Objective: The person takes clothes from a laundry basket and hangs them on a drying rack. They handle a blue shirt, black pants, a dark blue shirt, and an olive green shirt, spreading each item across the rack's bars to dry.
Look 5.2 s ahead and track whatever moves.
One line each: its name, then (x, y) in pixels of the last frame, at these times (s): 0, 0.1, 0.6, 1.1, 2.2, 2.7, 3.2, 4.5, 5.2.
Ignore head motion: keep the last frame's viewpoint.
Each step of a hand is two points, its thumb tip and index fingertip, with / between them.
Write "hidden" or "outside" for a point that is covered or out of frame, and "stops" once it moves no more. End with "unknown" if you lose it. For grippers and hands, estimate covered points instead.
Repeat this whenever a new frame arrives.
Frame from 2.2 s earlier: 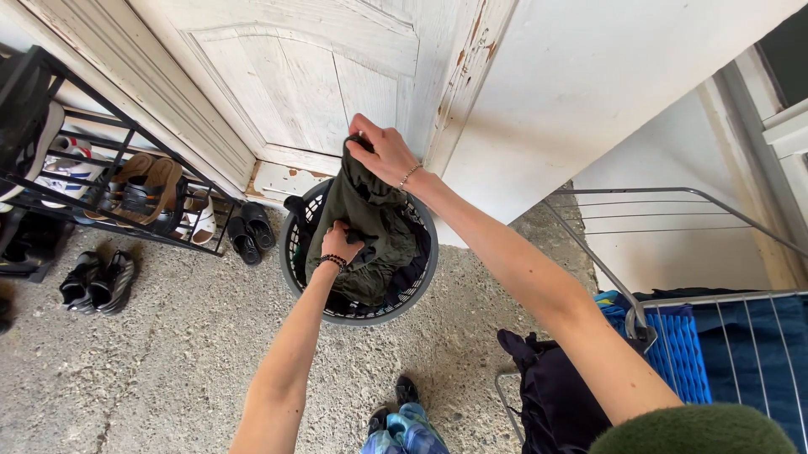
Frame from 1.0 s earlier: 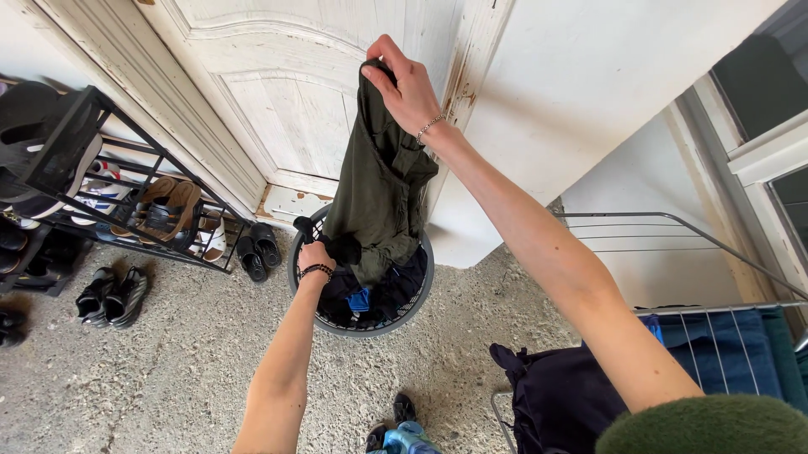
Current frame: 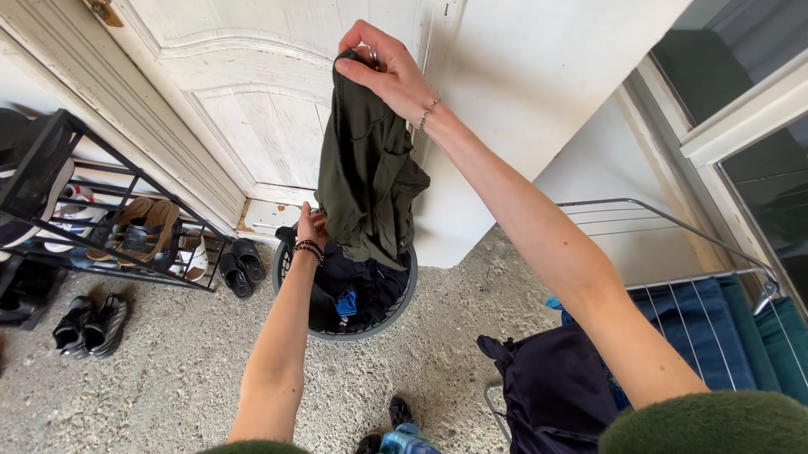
olive green shirt: (366, 170) (366, 168) (376, 169) (388, 219) (425, 250) (433, 239) (410, 258) (515, 286) (548, 328)
left hand: (305, 202)/(324, 213) (308, 201)/(339, 216) (349, 229)/(341, 240) (359, 224)/(360, 217) (421, 189)/(422, 189) (449, 218)/(467, 210) (414, 186)/(426, 179) (417, 206)/(425, 234) (445, 224)/(427, 217)
right hand: (338, 63)/(347, 64) (333, 59)/(345, 60) (322, 45)/(336, 46) (361, 91)/(398, 112) (452, 275)/(451, 270) (480, 264)/(476, 274) (474, 262)/(444, 302) (667, 242)/(673, 244) (798, 365)/outside

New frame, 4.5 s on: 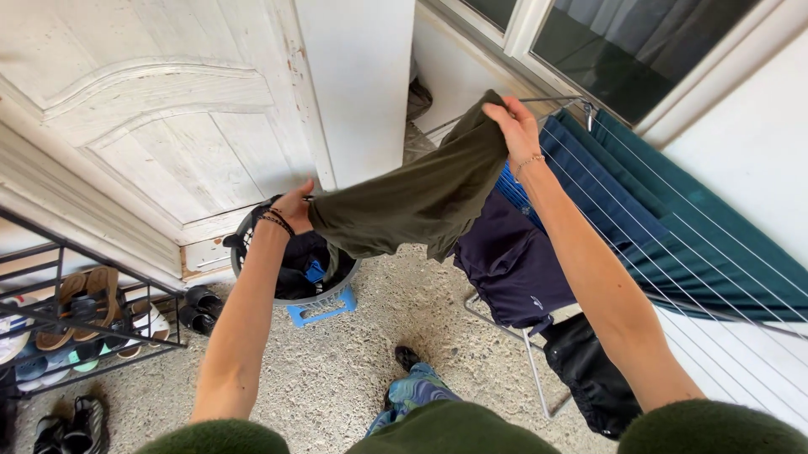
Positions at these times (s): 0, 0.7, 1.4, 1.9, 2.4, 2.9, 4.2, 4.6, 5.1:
olive green shirt: (417, 195) (447, 206) (455, 220) (462, 197) (492, 209) (546, 220) (718, 136) (743, 153) (756, 186)
left hand: (318, 176)/(338, 199) (344, 176)/(328, 178) (369, 161)/(360, 152) (381, 115)/(377, 100) (511, 165)/(513, 102) (586, 149)/(589, 119) (672, 33)/(680, 31) (726, 50)/(727, 52) (744, 99)/(740, 92)
right hand: (483, 106)/(489, 106) (582, 138)/(597, 147) (602, 178)/(626, 179) (587, 181)/(604, 183) (561, 138)/(589, 150) (553, 245)/(574, 220) (796, 197)/(760, 188) outside outside

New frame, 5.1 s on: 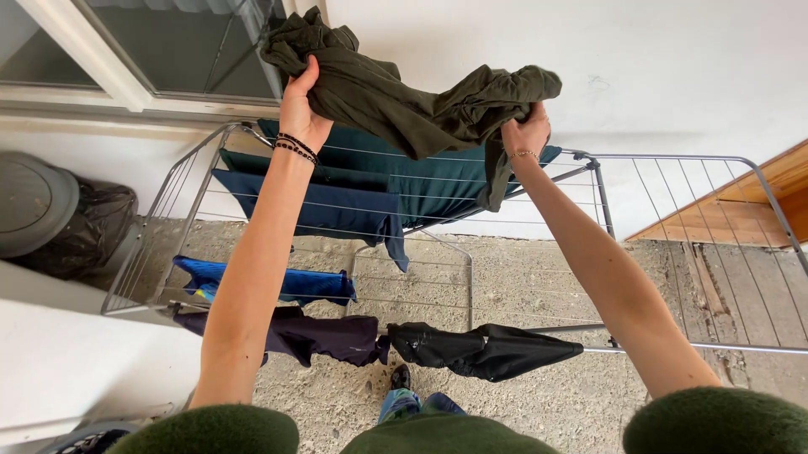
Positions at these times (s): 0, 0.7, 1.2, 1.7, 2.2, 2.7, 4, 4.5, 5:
olive green shirt: (404, 103) (418, 134) (416, 157) (424, 166) (418, 171) (418, 169) (433, 173) (451, 169) (451, 172)
left hand: (313, 58)/(314, 46) (368, 75)/(354, 69) (394, 102)/(376, 89) (417, 111)/(404, 94) (412, 112)/(398, 98) (413, 105)/(400, 91) (453, 105)/(443, 92) (485, 135)/(464, 117) (386, 143)/(391, 120)
right hand: (513, 118)/(517, 106) (479, 164)/(488, 146) (450, 192)/(456, 198) (453, 205)/(452, 205) (500, 201)/(489, 197) (477, 212)/(479, 220) (461, 209)/(455, 211) (457, 174)/(463, 168) (518, 156)/(525, 159)

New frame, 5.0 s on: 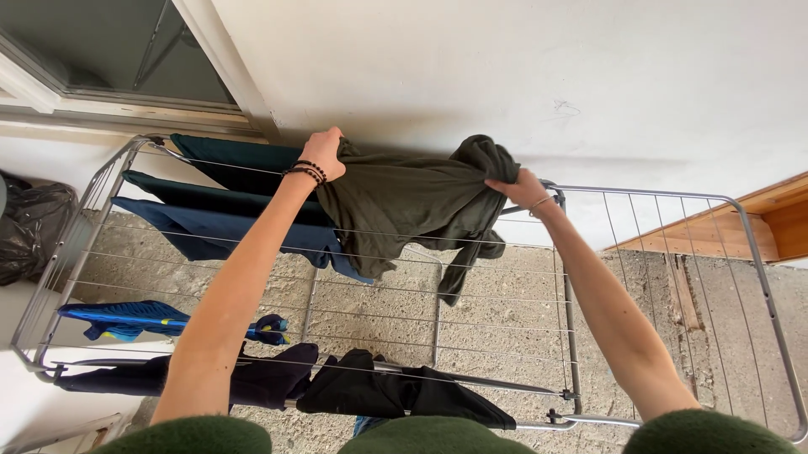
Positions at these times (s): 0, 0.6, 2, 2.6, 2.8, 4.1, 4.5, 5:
olive green shirt: (410, 202) (428, 198) (428, 246) (418, 226) (421, 224) (430, 235) (431, 224) (432, 233)
left hand: (333, 170)/(340, 140) (343, 173)/(331, 168) (372, 200)/(369, 209) (331, 205)/(326, 210) (334, 209)/(328, 209) (331, 209)/(320, 202) (326, 195)/(322, 193) (328, 196)/(322, 193)
right hand: (488, 185)/(497, 186) (516, 182)/(519, 172) (498, 220)/(505, 223) (508, 213)/(509, 212) (524, 211)/(525, 214) (530, 217)/(545, 227) (542, 213)/(545, 216) (557, 205)/(563, 209)

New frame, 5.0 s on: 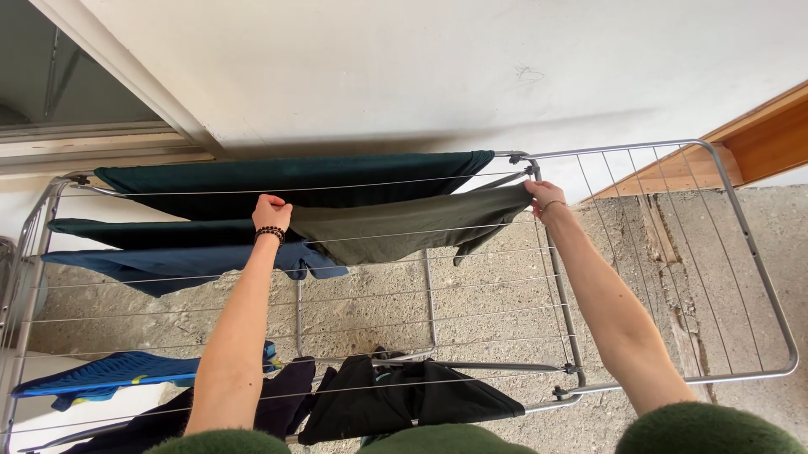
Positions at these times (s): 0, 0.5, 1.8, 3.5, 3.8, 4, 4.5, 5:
right hand: (525, 179)/(531, 183) (517, 192)/(527, 191) (524, 183)/(521, 181) outside outside/(399, 443) (410, 425)/(411, 422) (405, 419)/(408, 423) (361, 451)/outside

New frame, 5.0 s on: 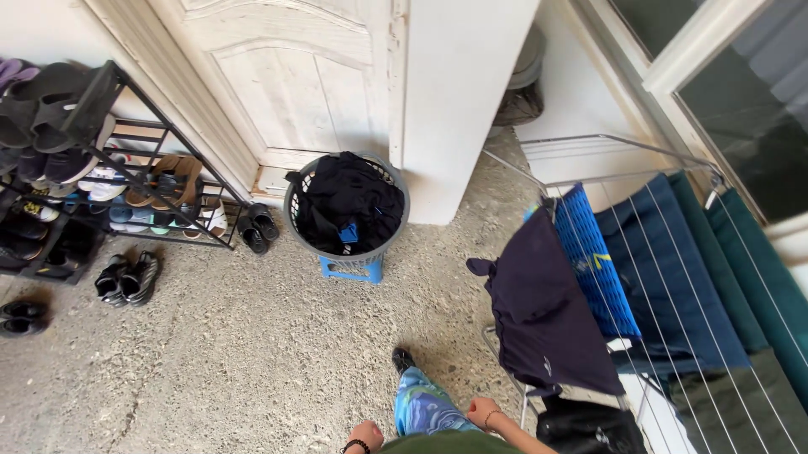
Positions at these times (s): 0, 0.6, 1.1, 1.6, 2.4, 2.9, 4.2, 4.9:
black sock: hidden (331, 225) (331, 225) (331, 225) (350, 232) (364, 194) (704, 313) outside
left hand: (380, 431)/(382, 436) (360, 341)/(368, 347) (341, 282)/(346, 292) (338, 236)/(341, 239) (339, 229)/(339, 228) (359, 201)/(356, 202) (704, 303)/(705, 292) outside
right hand: (473, 414)/(471, 423) (443, 315)/(442, 322) (393, 271)/(395, 274) (356, 228)/(358, 227) (353, 220)/(350, 214) (372, 187)/(370, 178) (730, 338)/(738, 336) outside

